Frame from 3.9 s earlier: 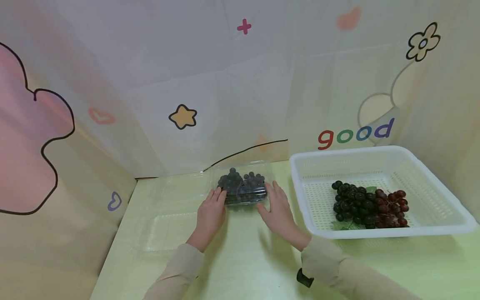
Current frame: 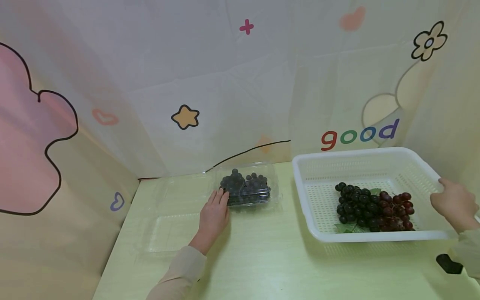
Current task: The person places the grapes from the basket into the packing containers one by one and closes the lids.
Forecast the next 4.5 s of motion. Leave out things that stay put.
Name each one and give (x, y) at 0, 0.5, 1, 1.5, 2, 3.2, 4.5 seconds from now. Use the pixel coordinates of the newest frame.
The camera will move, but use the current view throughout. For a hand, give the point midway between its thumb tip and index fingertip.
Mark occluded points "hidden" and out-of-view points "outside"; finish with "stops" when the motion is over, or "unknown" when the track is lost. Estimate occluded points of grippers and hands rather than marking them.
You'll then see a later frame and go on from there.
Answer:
white plastic basket: (381, 193) (375, 194) stops
left hand: (231, 197) (231, 196) (231, 196) (233, 194) (257, 193) (298, 189) (320, 177)
right hand: (430, 185) (423, 185) (419, 184) (423, 184) stops

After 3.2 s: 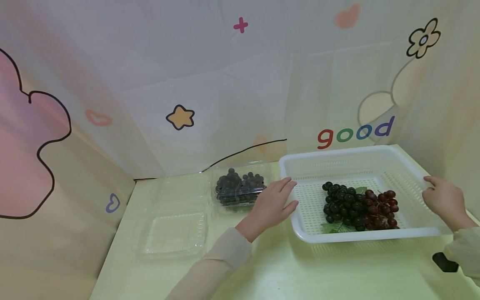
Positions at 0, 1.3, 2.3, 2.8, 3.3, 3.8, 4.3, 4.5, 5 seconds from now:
left hand: (294, 188) (316, 176) (329, 167) (336, 167) (340, 168) (343, 166) (345, 169) (349, 173) (351, 178)

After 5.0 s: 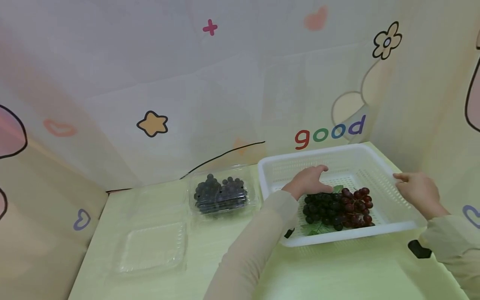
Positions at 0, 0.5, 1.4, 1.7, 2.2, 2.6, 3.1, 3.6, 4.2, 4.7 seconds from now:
left hand: (328, 178) (331, 190) (327, 192) stops

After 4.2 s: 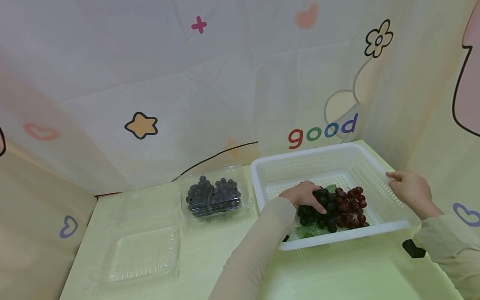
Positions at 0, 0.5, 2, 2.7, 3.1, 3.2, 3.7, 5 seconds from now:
dark grape bunch with green leaves: (318, 209) (318, 210) (319, 205) (320, 200) (321, 193) (320, 193) (318, 188) (287, 180)
left hand: (321, 196) (321, 196) (322, 192) (323, 184) (323, 177) (322, 177) (318, 173) (283, 166)

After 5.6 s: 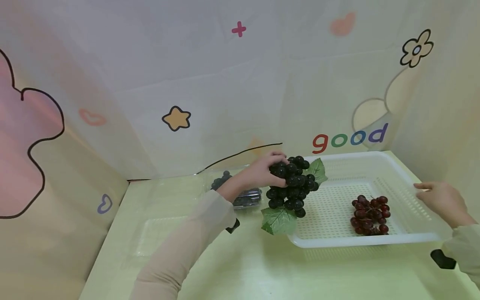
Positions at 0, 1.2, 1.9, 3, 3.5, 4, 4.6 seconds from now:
dark grape bunch with green leaves: (289, 187) (234, 204) (202, 202) (173, 212) (169, 220) (176, 222) (182, 222)
left hand: (287, 173) (235, 190) (205, 189) (177, 197) (173, 204) (177, 208) (181, 211)

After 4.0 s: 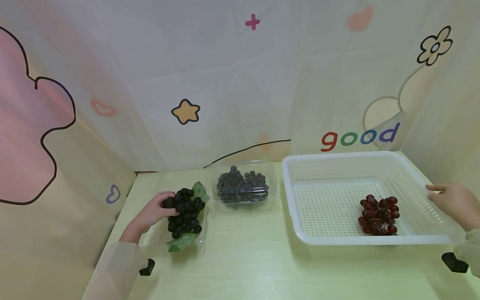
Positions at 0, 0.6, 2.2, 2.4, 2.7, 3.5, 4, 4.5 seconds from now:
left hand: (185, 202) (188, 205) (192, 205) (193, 202) (196, 199) (214, 193) (231, 196) (245, 202)

